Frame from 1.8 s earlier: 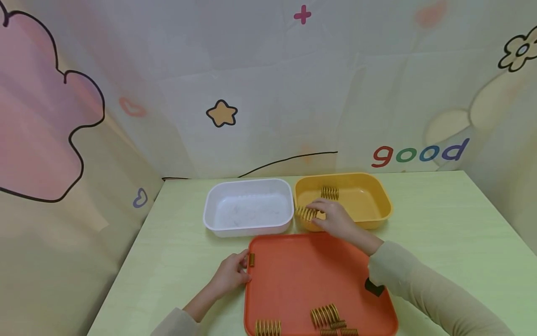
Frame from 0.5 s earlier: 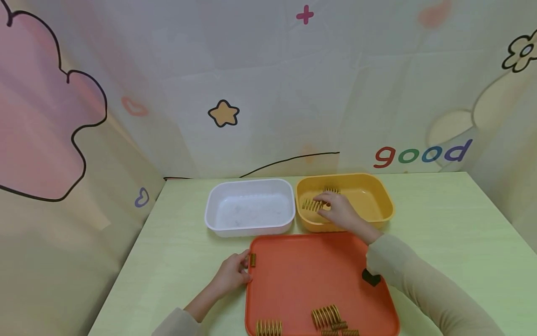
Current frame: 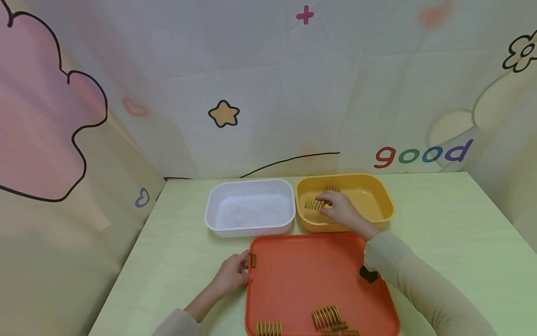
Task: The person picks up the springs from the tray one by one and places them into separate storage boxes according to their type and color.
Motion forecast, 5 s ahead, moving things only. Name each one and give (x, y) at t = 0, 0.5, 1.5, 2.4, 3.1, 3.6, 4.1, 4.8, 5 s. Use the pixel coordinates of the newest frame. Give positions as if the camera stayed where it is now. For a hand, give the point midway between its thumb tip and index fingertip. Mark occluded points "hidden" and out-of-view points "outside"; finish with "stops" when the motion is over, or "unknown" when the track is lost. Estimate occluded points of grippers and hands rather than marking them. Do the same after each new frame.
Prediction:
large gold coil spring: (315, 204) (316, 204) (317, 207) (320, 208) (323, 215) (323, 223) stops

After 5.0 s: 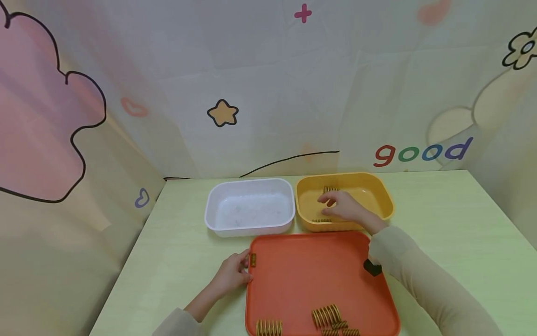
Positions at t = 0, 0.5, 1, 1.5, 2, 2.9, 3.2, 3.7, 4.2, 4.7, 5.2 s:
right hand: (320, 204) (320, 206) (322, 208) (325, 214) (329, 223) (338, 233) (342, 233) (348, 234) (354, 235) (360, 235) (364, 236)

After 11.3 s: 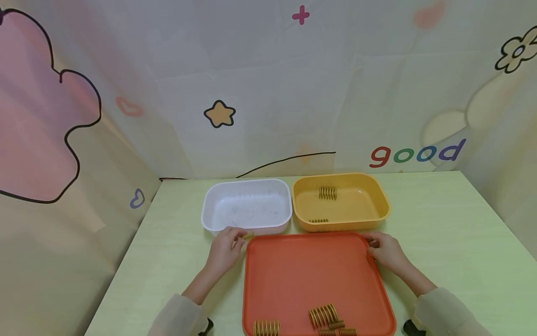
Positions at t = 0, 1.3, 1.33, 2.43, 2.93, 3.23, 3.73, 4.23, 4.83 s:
small thin gold spring: (248, 237) (239, 223) (239, 223) (241, 214) (241, 214) (241, 214) (241, 214) (241, 213) (239, 210)
left hand: (250, 232) (242, 220) (242, 220) (244, 211) stops

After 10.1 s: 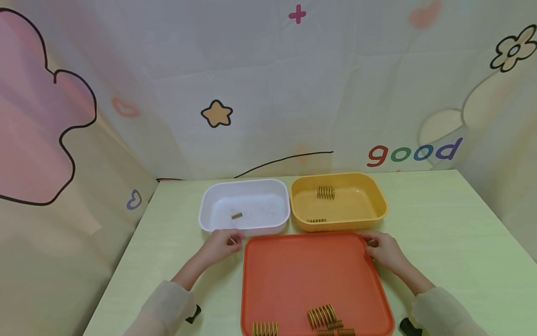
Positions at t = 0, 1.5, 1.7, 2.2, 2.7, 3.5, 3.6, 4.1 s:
right hand: (359, 237) (359, 237) (359, 237) (359, 237) (359, 237) (360, 238) (358, 240) (345, 248)

